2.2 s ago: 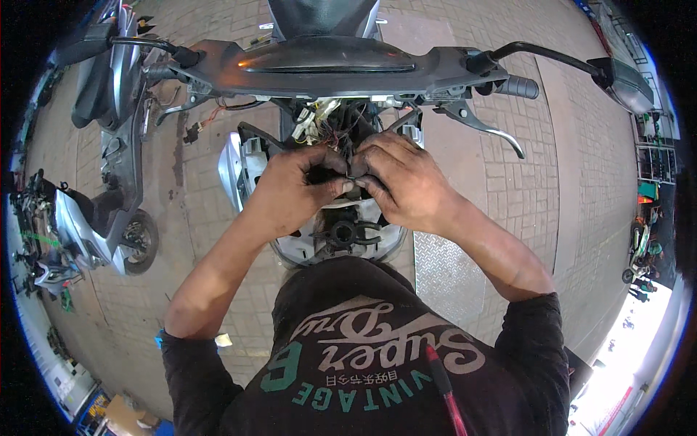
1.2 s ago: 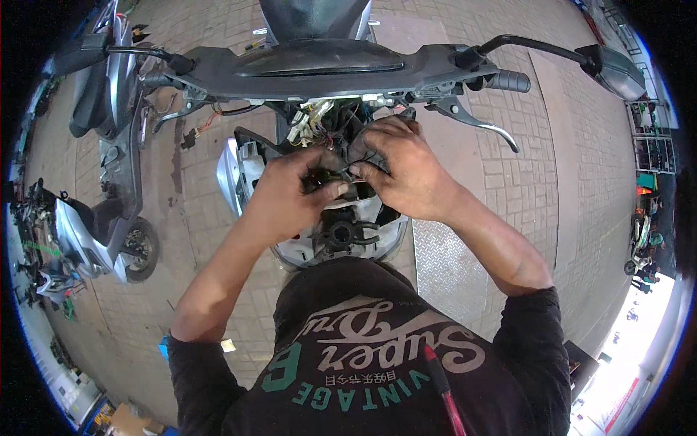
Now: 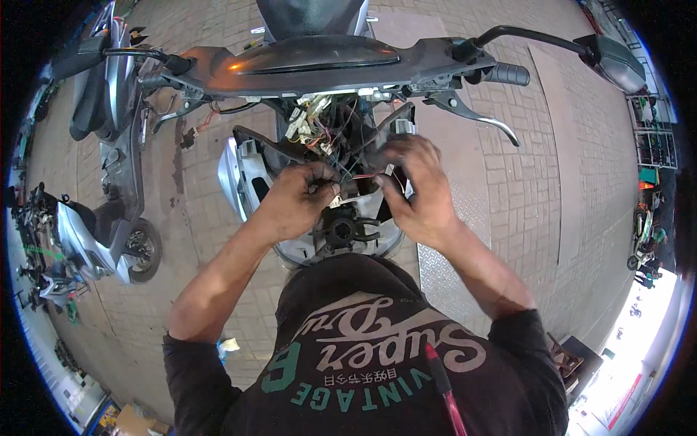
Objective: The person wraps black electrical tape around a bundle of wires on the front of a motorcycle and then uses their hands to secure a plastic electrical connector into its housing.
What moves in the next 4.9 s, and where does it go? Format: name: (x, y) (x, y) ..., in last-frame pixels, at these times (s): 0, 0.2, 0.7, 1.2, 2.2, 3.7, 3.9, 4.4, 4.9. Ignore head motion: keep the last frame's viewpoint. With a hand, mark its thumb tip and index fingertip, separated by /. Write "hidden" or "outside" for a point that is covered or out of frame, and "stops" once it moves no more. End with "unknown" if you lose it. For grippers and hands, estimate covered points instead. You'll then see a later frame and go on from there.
black electrical tape roll: (342, 230) (342, 230) (342, 230) (346, 260) (389, 303) (353, 213) (335, 224) hidden hidden
strip of black tape: hidden hidden hidden hidden hidden (282, 319) (273, 271) (352, 245) (386, 221)
wire bundle with white plastic connector: (335, 198) (340, 200) (325, 186) (327, 187) (327, 187) (327, 187) (327, 187) (327, 187) (346, 190)
left hand: (336, 190)/(334, 186) (344, 198)/(339, 196) (318, 188)/(317, 165) (325, 280)/(313, 245) (311, 339)/(315, 332) (283, 345)/(291, 319) (274, 316)/(281, 246) (337, 283)/(349, 231) (360, 188)/(351, 181)
right hand: (385, 179)/(383, 158) (388, 203)/(390, 187) (359, 243)/(350, 228) (349, 291)/(354, 268) (370, 336)/(403, 329) (363, 193)/(368, 169) (331, 238)/(325, 217) (351, 252)/(341, 241) (387, 226)/(385, 221)

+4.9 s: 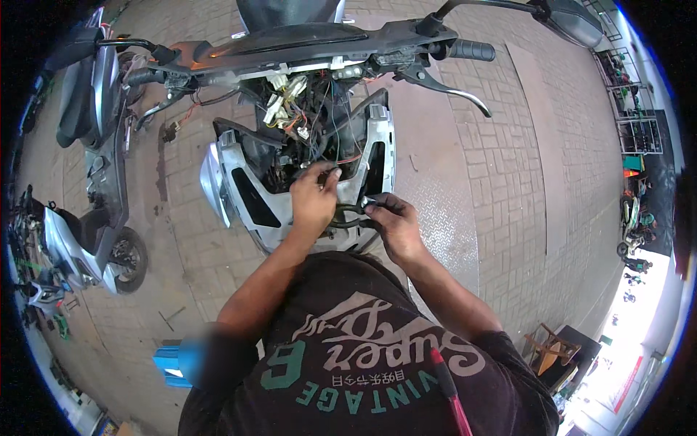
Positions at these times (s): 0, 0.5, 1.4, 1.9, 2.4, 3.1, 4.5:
strip of black tape: (367, 203) (316, 176) (311, 178) (316, 180) hidden hidden hidden
wire bundle with white plastic connector: (326, 174) (308, 170) (305, 169) (313, 186) (301, 168) stops
left hand: (339, 173)/(331, 167) (309, 193)/(297, 167) (303, 192)/(301, 174) (311, 189)/(316, 186) (289, 163)/(286, 150) (281, 163)/(286, 152) (301, 161)/(301, 163)
right hand: (368, 207)/(365, 203) (324, 179)/(319, 177) (317, 181)/(316, 176) (323, 186)/(321, 183) (323, 143)/(308, 127) (291, 144)/(292, 142) (324, 169)/(316, 157)

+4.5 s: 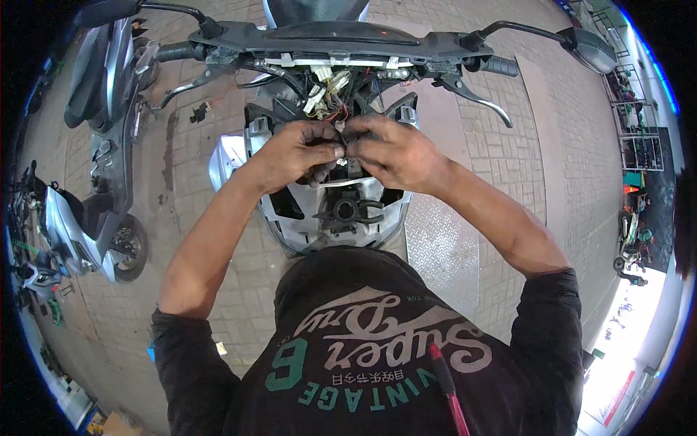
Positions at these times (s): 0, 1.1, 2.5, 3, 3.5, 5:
left hand: (340, 152)/(338, 154) (316, 157)/(321, 140) (318, 162)/(327, 151) (315, 148)/(311, 138) (318, 147)/(317, 149) (328, 150)/(320, 142)
right hand: (364, 162)/(358, 149) (336, 148)/(334, 128) (329, 142)/(333, 144) (333, 134)/(334, 127) (338, 148)/(334, 137) (339, 146)/(338, 121)

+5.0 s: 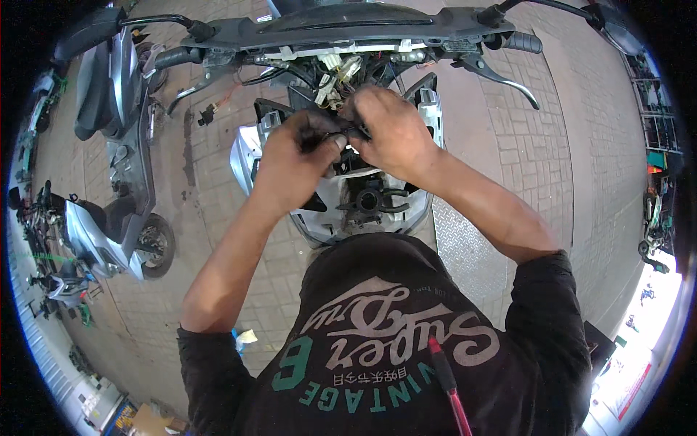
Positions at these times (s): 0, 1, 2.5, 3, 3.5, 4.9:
wire bundle with white plastic connector: (350, 147) (358, 151) (353, 166) (363, 164) (375, 166) (376, 166)
left hand: (342, 144)/(333, 136) (347, 150)/(339, 136) (351, 170)/(352, 158) (362, 171)/(359, 156) (366, 162)/(364, 155) (370, 159)/(360, 140)
right hand: (354, 138)/(350, 112) (371, 136)/(361, 128) (411, 153)/(391, 132) (381, 161)/(383, 141) (382, 166)/(388, 142) (391, 167)/(391, 144)

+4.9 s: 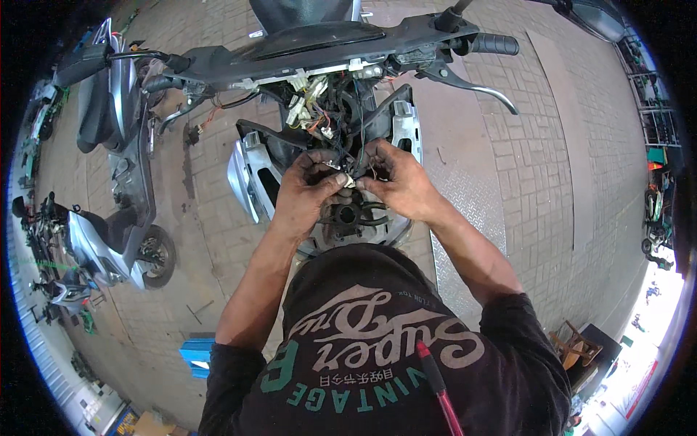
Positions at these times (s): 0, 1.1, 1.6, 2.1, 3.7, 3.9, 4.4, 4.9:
wire bundle with white plastic connector: (347, 182) (346, 177) (333, 172) (352, 175) (335, 165) (335, 165) (347, 169) (357, 173)
thin green wire: (362, 122) (362, 122) (362, 122) (362, 122) (346, 123) (351, 121) (363, 117) (373, 113)
left hand: (341, 175)/(334, 157) (341, 173)/(330, 158) (327, 166)/(321, 151) (350, 174)/(342, 160) (330, 138)/(329, 116) (329, 141)/(323, 122) (339, 151)/(338, 146) (341, 172)/(332, 169)
right hand: (363, 182)/(364, 159) (369, 179)/(367, 163) (394, 163)/(394, 150) (366, 170)/(362, 165) (359, 137)/(355, 123) (360, 135)/(355, 121) (366, 154)/(360, 131) (388, 120)/(387, 110)

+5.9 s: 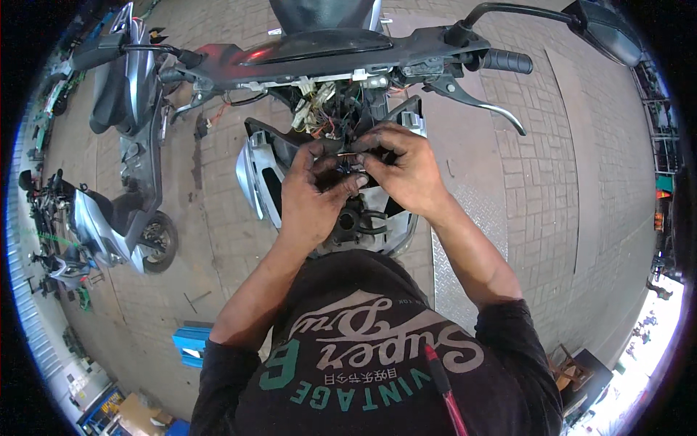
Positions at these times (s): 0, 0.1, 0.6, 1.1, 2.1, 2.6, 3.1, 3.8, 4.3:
thin green wire: (353, 154) (353, 156) (356, 155) (355, 154) (352, 157) (350, 152) (349, 143) (348, 140) (349, 136)
left hand: (361, 178)/(333, 147) (364, 176)/(338, 147) (360, 166)/(353, 159) (354, 162)/(350, 158) (351, 165)/(342, 160) (345, 168)/(336, 158) (339, 163)/(336, 149) (342, 152)/(332, 148) (343, 158)/(339, 139)
right hand: (367, 157)/(362, 145) (368, 157)/(363, 145) (374, 161)/(365, 149) (375, 159)/(368, 146) (370, 161)/(362, 147) (359, 158)/(360, 146) (355, 143)/(353, 145) (355, 135)/(353, 138) (358, 133)/(355, 138)

